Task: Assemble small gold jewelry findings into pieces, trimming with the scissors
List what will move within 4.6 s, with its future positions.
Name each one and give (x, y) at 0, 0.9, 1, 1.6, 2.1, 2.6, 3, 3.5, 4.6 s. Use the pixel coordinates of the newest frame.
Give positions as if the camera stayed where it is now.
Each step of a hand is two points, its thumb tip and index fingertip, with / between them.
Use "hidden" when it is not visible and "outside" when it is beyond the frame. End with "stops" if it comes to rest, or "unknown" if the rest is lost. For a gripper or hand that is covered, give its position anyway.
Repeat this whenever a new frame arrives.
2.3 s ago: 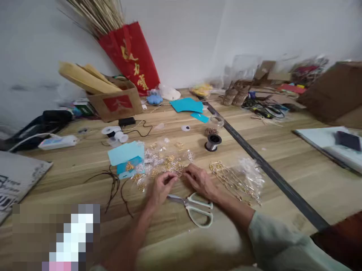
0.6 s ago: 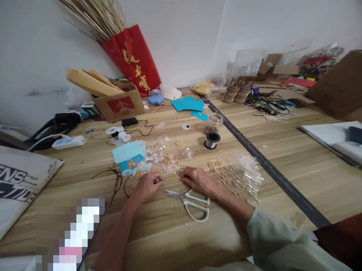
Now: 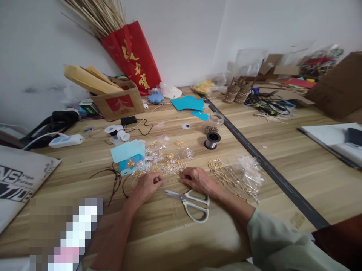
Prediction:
left hand: (163, 182)/(162, 185) (169, 180)/(171, 182) (169, 180)/(171, 182) (172, 178)/(172, 181) (172, 180)/(173, 181) (173, 181)/(174, 180) (168, 181)/(171, 182) (166, 182)/(168, 182) (167, 182)/(169, 184)
right hand: (182, 181)/(184, 182) (184, 181)/(183, 181) (183, 181)/(182, 181) (175, 184)/(172, 179) (175, 179)/(176, 184) (176, 180)/(176, 183) (177, 181)/(177, 182) (178, 184)/(170, 180) (178, 182)/(179, 183)

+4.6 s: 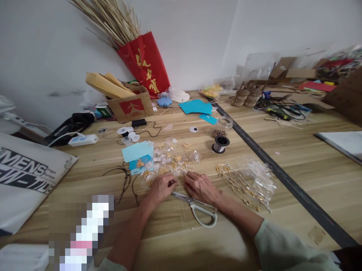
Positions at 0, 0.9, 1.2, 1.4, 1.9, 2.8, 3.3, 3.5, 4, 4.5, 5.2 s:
small gold jewelry piece on clear thread: (180, 180) (177, 181) (177, 182) (175, 183) (173, 183) (180, 180) (180, 179) (180, 180) (180, 180) (182, 180) (183, 177)
left hand: (175, 183)/(176, 186) (174, 184)/(176, 184) (173, 187)/(173, 184) (171, 187)/(171, 187) (165, 189)/(166, 191) (176, 183)/(177, 187) (174, 184)/(176, 182) (174, 182)/(177, 184) (176, 182)/(178, 184) (179, 184)/(180, 185) (184, 182)/(181, 182)
right hand: (186, 184)/(187, 186) (183, 190)/(179, 186) (184, 190)/(180, 186) (184, 189)/(180, 187) (184, 190)/(181, 187) (186, 185)/(186, 187) (186, 185)/(186, 187) (186, 185)/(186, 187) (186, 185)/(186, 187) (185, 184)/(182, 182) (190, 176)/(190, 177)

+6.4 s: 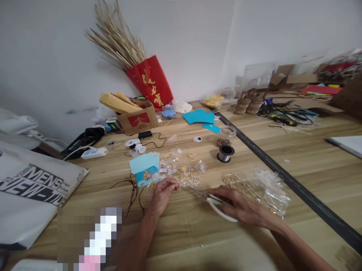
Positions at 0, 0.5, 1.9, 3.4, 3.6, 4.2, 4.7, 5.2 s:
white-handled scissors: (212, 200) (202, 199) (204, 208) (204, 194) stops
small gold jewelry piece on clear thread: (178, 184) (176, 183) (175, 188) (197, 198) stops
left hand: (176, 187)/(176, 185) (174, 186)/(174, 183) (176, 190)/(174, 188) (197, 199)/(193, 200) (199, 202)/(194, 202) stops
right hand: (218, 207)/(206, 195) (207, 209)/(194, 195) (216, 213)/(196, 206) (198, 206)/(198, 188) (198, 205)/(197, 187) (199, 202)/(199, 187) (199, 204)/(198, 189) (198, 205)/(198, 190)

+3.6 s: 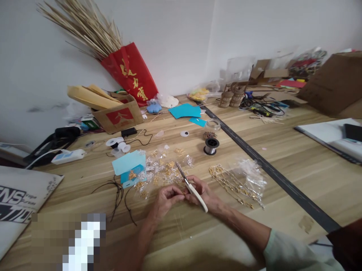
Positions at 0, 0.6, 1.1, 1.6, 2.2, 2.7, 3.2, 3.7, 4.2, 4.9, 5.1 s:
white-handled scissors: (191, 187) (192, 187) (192, 187) (190, 187) (190, 187) (197, 187) (195, 196) (194, 196) (193, 196) (194, 189) (198, 194)
small gold jewelry piece on clear thread: (185, 194) (185, 194) (185, 196) (184, 195) (183, 193) (169, 181) (167, 180) (167, 181) (168, 183) (171, 184) (166, 181)
left hand: (186, 197)/(181, 198) (186, 198)/(185, 198) (186, 197)/(183, 198) (187, 198)/(183, 199) (183, 196)/(182, 197) (169, 183)/(168, 182) (166, 181)/(167, 180) (167, 182)/(167, 181) (170, 184)/(170, 185) (171, 185)/(170, 185) (167, 182)/(165, 180)
right hand: (185, 200)/(184, 182) (186, 197)/(186, 183) (185, 199)/(185, 184) (185, 201)/(185, 185) (185, 200)/(185, 185) (193, 194)/(189, 186) (191, 201)/(190, 201) (191, 199)/(189, 201) (191, 202)/(186, 198) (190, 193)/(186, 191) (195, 203)/(191, 195)

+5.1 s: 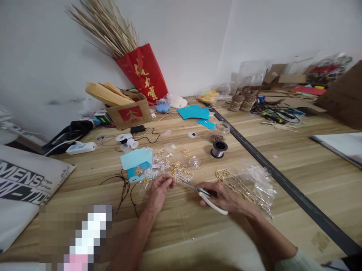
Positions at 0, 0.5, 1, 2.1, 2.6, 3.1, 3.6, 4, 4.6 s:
white-handled scissors: (204, 196) (189, 222) stops
small gold jewelry piece on clear thread: (173, 179) (173, 180) (182, 186) (184, 188) (184, 189) (184, 190) (184, 189) (184, 185) (183, 184)
left hand: (173, 180)/(171, 178) (173, 181)/(172, 180) (183, 190)/(181, 188) (185, 191)/(182, 189) (185, 191)/(183, 191) (185, 192)/(183, 191) (185, 191)/(184, 193) (182, 186)/(182, 185) (182, 188)/(180, 184)
right hand: (200, 204)/(196, 196) (193, 233)/(184, 220) (185, 194)/(180, 181) (185, 189)/(186, 189) (184, 193)/(186, 192) (184, 192)/(187, 193) (185, 190)/(188, 192) (186, 186)/(188, 188) (188, 184)/(186, 184)

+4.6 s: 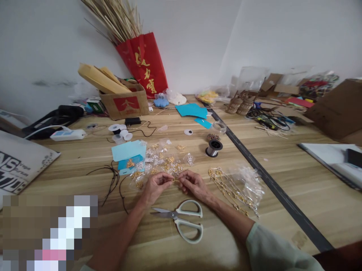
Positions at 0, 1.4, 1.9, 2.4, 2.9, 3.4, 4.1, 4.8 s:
left hand: (175, 183)/(173, 179) (168, 185)/(170, 185) (166, 188)/(167, 190) (163, 184)/(164, 187) (166, 187)/(168, 188) (163, 184)/(163, 188) (167, 183)/(170, 183) (169, 183)/(172, 183)
right hand: (181, 179)/(179, 180) (181, 183)/(180, 184) (181, 183)/(180, 184) (183, 183)/(181, 184) (183, 183)/(182, 184) (183, 183)/(183, 184) (181, 188)/(183, 188) (185, 180)/(185, 184)

